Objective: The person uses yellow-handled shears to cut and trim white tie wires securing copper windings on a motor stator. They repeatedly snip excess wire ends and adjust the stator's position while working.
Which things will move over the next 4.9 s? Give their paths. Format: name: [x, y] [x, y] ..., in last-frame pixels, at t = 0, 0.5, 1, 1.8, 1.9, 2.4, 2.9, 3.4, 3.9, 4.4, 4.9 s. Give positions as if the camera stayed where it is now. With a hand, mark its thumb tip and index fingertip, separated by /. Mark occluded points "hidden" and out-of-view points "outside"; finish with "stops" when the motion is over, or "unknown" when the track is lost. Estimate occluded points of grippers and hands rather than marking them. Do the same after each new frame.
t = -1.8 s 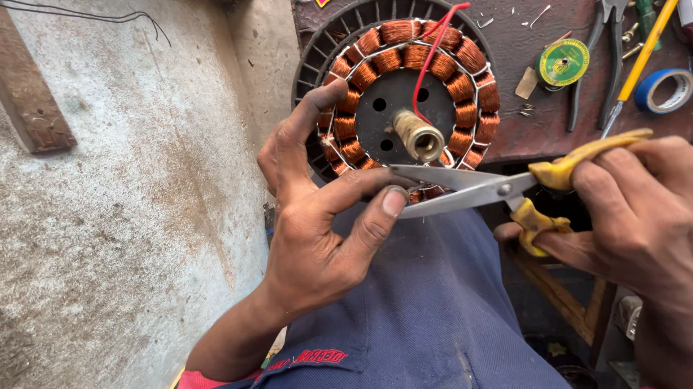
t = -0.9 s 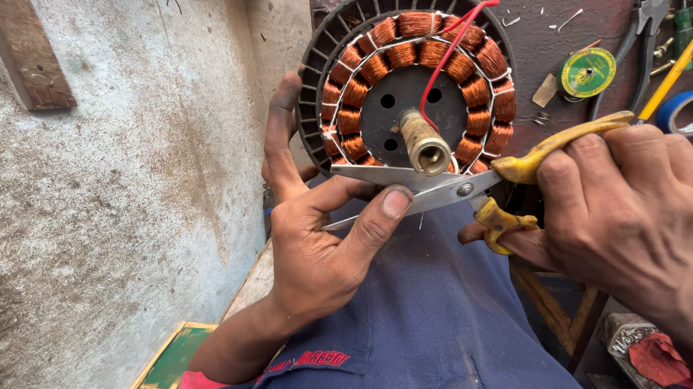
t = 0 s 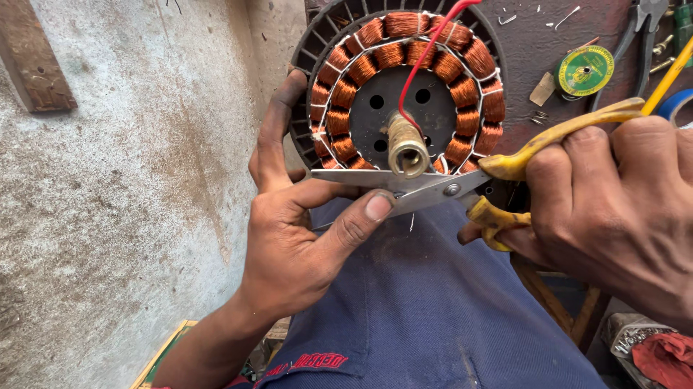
yellow-handled shears: [468, 187] [471, 186] [469, 186] [473, 183] [471, 184] [470, 183] [468, 186] [469, 183] [672, 160] [603, 143] [505, 119]
left hand: [385, 210]/[386, 181] [389, 207]/[395, 183] [385, 206]/[392, 188] [381, 211]/[387, 178] [383, 211]/[388, 180] [378, 209]/[387, 182] [379, 218]/[396, 187] [371, 235]/[398, 186] [399, 230]/[393, 191] [416, 203]/[408, 187] [435, 194]/[426, 171]
right hand: [479, 217]/[578, 176] [480, 217]/[577, 185] [480, 225]/[564, 181] [480, 217]/[569, 182] [480, 215]/[570, 181] [480, 222]/[565, 191] [475, 208]/[554, 168] [476, 219]/[574, 202] [569, 208]/[638, 189] [479, 123]/[502, 96] [460, 193]/[469, 173]

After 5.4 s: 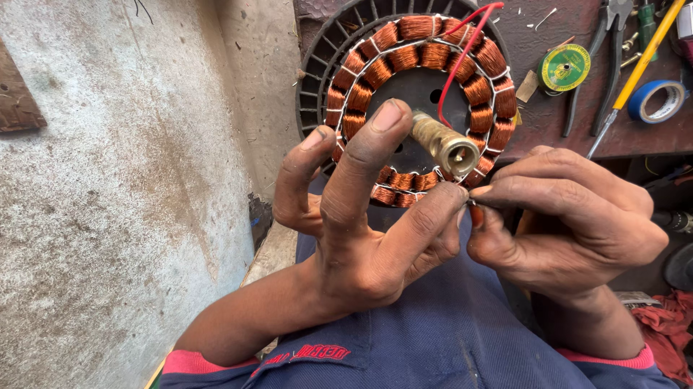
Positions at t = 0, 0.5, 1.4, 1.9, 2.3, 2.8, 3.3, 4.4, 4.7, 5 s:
left hand: [444, 199]/[447, 182] [450, 191]/[434, 168] [436, 193]/[438, 179] [431, 204]/[435, 175] [446, 200]/[429, 182] [446, 206]/[447, 181] [444, 197]/[430, 174] [448, 198]/[445, 203] [425, 205]/[435, 183] [442, 186]/[437, 161]
right hand: [475, 194]/[491, 172] [468, 193]/[477, 171] [473, 196]/[484, 172] [475, 195]/[478, 171] [452, 205]/[469, 175] [451, 213]/[466, 182] [468, 198]/[464, 178] [467, 192]/[469, 177] stops

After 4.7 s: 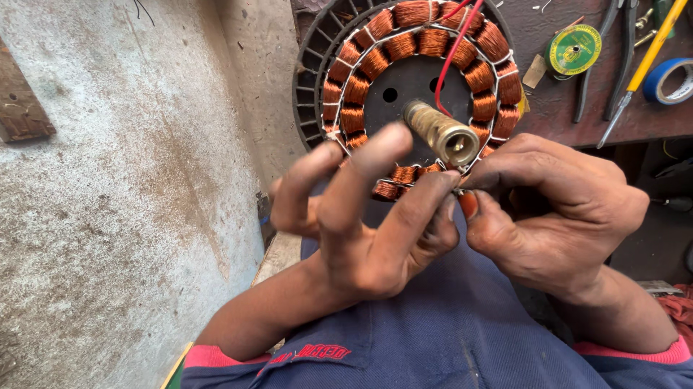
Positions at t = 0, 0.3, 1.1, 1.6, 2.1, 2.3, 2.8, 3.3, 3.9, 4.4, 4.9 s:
left hand: [432, 197]/[440, 173] [449, 176]/[443, 151] [455, 177]/[441, 159] [454, 178]/[442, 159] [455, 182]/[446, 164] [442, 184]/[436, 166] [433, 209]/[432, 186] [437, 209]/[433, 187] [435, 204]/[429, 186] [447, 207]/[446, 197] [430, 198]/[425, 179]
right hand: [471, 188]/[476, 165] [470, 184]/[477, 165] [472, 182]/[481, 152] [472, 182]/[479, 156] [481, 186]/[476, 162] [480, 182]/[490, 168] [463, 197]/[477, 173] [453, 208]/[465, 189] [458, 207]/[463, 186] [465, 207]/[469, 195] [470, 204]/[473, 195]

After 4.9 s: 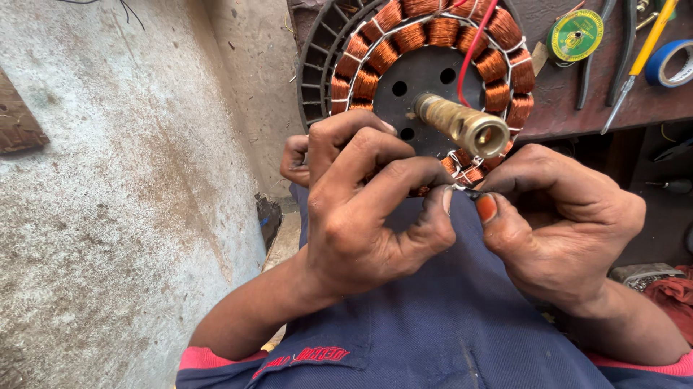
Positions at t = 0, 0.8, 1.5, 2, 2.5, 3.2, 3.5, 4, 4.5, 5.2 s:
yellow-handled shears: hidden hidden hidden hidden hidden [509, 75] [521, 95] [504, 87] [550, 177] [480, 213]
copper-wound motor stator: [431, 91] [430, 91] [431, 92] [430, 92] [430, 90] [426, 94] [425, 93] [415, 95] stops
left hand: [445, 190]/[441, 172] [457, 196]/[449, 176] [455, 194]/[448, 173] [451, 198]/[450, 172] [440, 184]/[449, 168] [448, 208]/[452, 189] [453, 206]/[456, 188] [437, 202]/[440, 189] [448, 207]/[445, 194] [422, 220]/[440, 191]
right hand: [485, 195]/[487, 185] [466, 197]/[477, 181] [477, 199]/[477, 185] [473, 203]/[475, 181] [568, 151]/[565, 156] [520, 87]/[519, 67] [518, 105]/[521, 92] [484, 134]/[515, 113] [517, 233]/[527, 198] [441, 248]/[495, 200]

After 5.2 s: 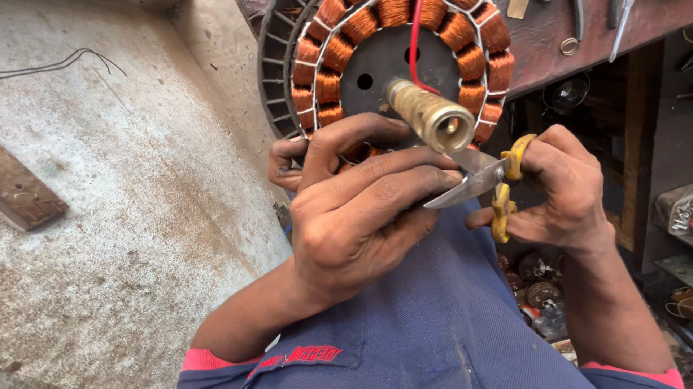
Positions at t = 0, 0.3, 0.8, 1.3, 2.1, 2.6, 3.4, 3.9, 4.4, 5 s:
yellow-handled shears: [499, 176] [505, 174] [501, 198] hidden hidden [519, 50] stops
left hand: [437, 201]/[449, 170] [441, 195]/[450, 169] [442, 187]/[449, 166] [430, 185]/[425, 177] [457, 187]/[476, 161] [470, 171]/[479, 153] [467, 175]/[467, 153] [463, 183]/[487, 159] [453, 169]/[475, 153] [467, 161]/[474, 139]
right hand: [465, 220]/[512, 158] [476, 201]/[523, 167] [491, 197]/[515, 189] [486, 53]/[502, 40] [484, 168]/[502, 146] [494, 169]/[529, 146] [487, 163]/[506, 141] [484, 169]/[507, 147] [485, 171]/[513, 143] [498, 171]/[515, 149]

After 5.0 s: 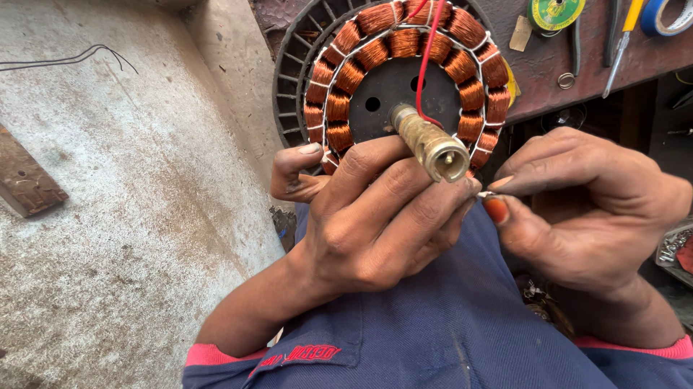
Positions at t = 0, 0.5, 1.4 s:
left hand: [459, 186]/[466, 168] [453, 185]/[465, 169] [453, 208]/[470, 190]

